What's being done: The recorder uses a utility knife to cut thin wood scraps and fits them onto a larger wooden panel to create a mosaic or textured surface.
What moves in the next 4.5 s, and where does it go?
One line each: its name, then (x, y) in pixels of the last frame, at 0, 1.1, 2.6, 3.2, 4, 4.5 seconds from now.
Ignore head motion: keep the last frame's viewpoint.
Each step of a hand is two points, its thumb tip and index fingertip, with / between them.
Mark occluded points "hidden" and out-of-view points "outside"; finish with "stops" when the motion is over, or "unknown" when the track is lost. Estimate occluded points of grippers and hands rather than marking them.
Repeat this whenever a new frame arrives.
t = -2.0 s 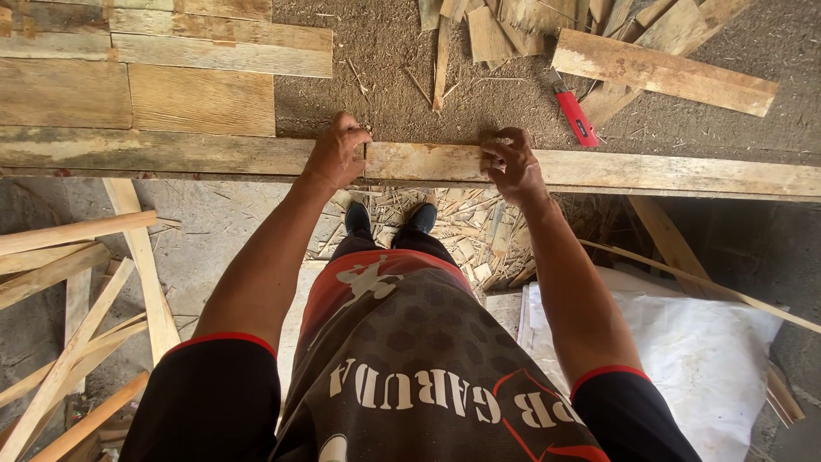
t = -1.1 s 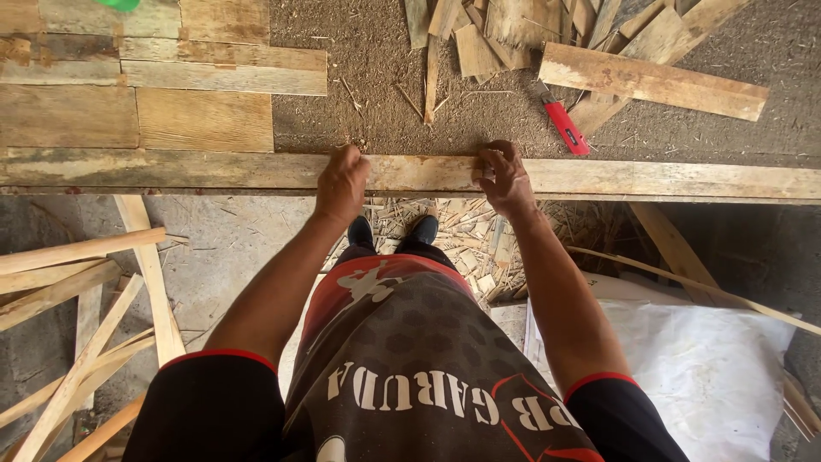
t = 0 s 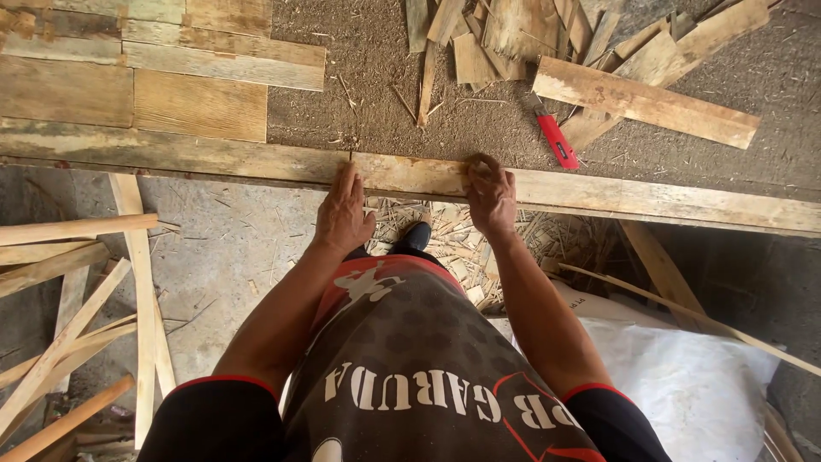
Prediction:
long orange-brown wood strip: (645, 103) (651, 108) (813, 274) (811, 149) outside outside
left hand: (374, 211)/(355, 173) (368, 211)/(379, 178) (378, 210)/(370, 170) (427, 208)/(404, 174) (444, 245)/(427, 246) (379, 225)/(368, 216)
right hand: (465, 179)/(461, 176) (572, 107)/(574, 58) (797, 350)/(785, 343) (778, 223)/(772, 212) (729, 141)/(687, 137) (695, 160)/(634, 140)

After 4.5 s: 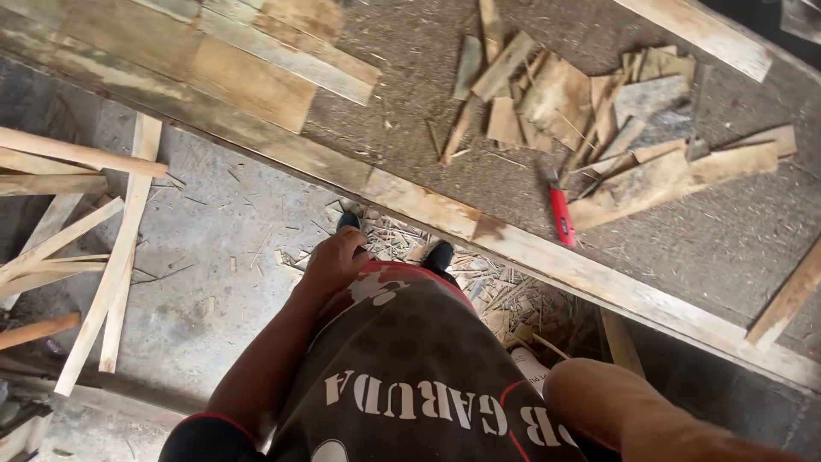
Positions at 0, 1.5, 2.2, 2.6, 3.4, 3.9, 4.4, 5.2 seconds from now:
grey rectangular veneer piece: (650, 99) (650, 99) (650, 99) (650, 99) (699, 45) (620, 46) (406, 118) (305, 123)
pale tapered wood scrap: (645, 177) (645, 177) (643, 126) (636, 140) stops
left hand: (369, 255)/(360, 245) (314, 251)/(307, 240) (330, 244)/(319, 234) (333, 248)/(321, 238) (346, 244)/(341, 234) (373, 208)/(364, 192) (368, 134)/(368, 133) (292, 147)/(293, 147)
right hand: (640, 252)/(591, 227) (489, 171)/(488, 156) (630, 137)/(656, 146) (598, 102)/(623, 81) (745, 48)/(733, 65) (661, 76)/(655, 76) (457, 129)/(451, 126) (350, 174)/(362, 157)

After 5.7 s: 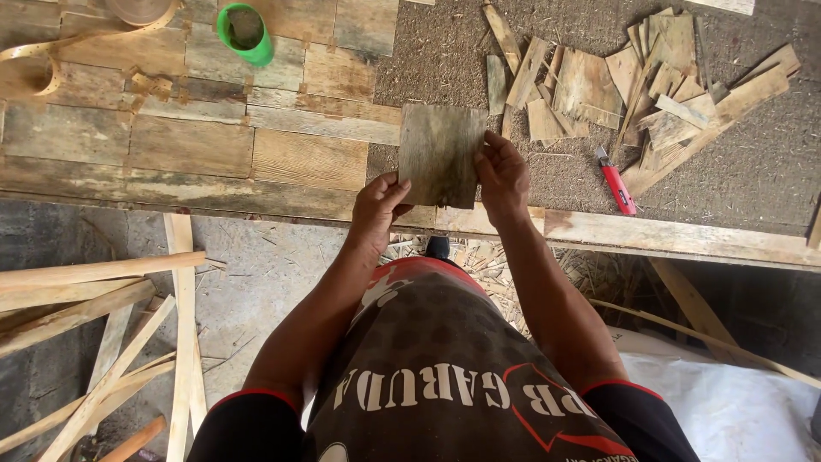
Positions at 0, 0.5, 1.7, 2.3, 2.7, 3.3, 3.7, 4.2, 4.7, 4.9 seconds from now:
grey rectangular veneer piece: (441, 157) (396, 145) (432, 170) (471, 150) (570, 115) (647, 103) stops
left hand: (408, 184)/(407, 178) (414, 183)/(407, 172) (394, 193)/(390, 189) (360, 219)/(364, 223) (300, 215)/(311, 239) (286, 202)/(302, 224) (281, 193)/(302, 224) (281, 188)/(298, 225) stops
right hand: (478, 155)/(481, 136) (445, 177)/(438, 167) (471, 176)/(469, 171) (499, 187)/(493, 181) (575, 150)/(572, 143) (541, 115)/(545, 109) outside outside outside outside

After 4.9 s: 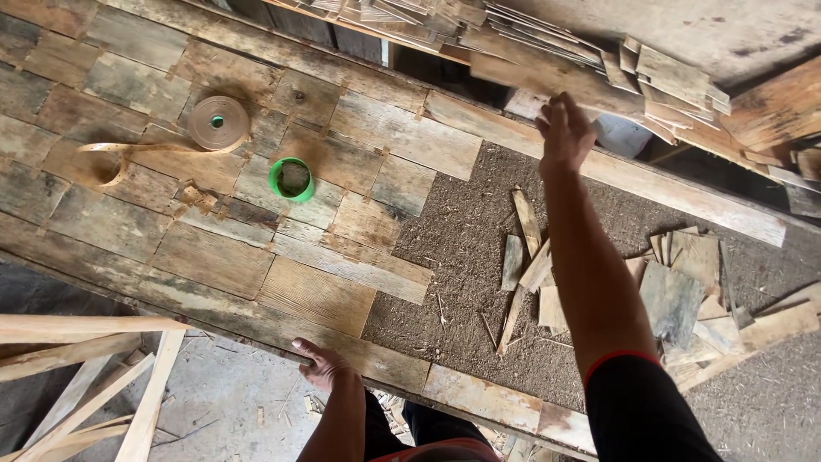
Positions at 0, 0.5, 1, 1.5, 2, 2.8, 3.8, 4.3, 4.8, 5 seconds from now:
brown grained veneer strip: (554, 80) (565, 209) (538, 301) (480, 376) (379, 330) (400, 345) (465, 372) (460, 366) stops
thin narrow wood sliver: (511, 321) (511, 321) (511, 321) (511, 321) (530, 316) (597, 343) stops
left hand: (294, 339)/(300, 368) (288, 356)/(300, 381) (288, 369)/(297, 383) (373, 371)/(365, 354) (291, 355)/(291, 348) (312, 360)/(310, 350) (363, 382)/(369, 366) stops
right hand: (557, 106)/(559, 93) (554, 240)/(560, 240) (565, 330)/(563, 317) (508, 362)/(491, 360) (528, 350)/(519, 331) (555, 367)/(561, 348) (539, 384)/(546, 376) stops

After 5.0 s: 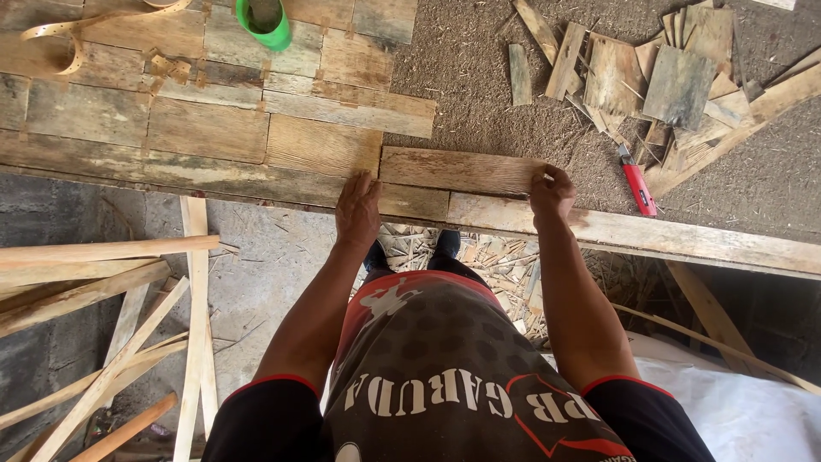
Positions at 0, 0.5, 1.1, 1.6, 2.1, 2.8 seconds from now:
left hand: (369, 199)/(378, 179) (370, 198)/(378, 180) (373, 196)/(379, 182) (373, 195)/(378, 181) (375, 195)/(378, 180) (389, 203)/(378, 175)

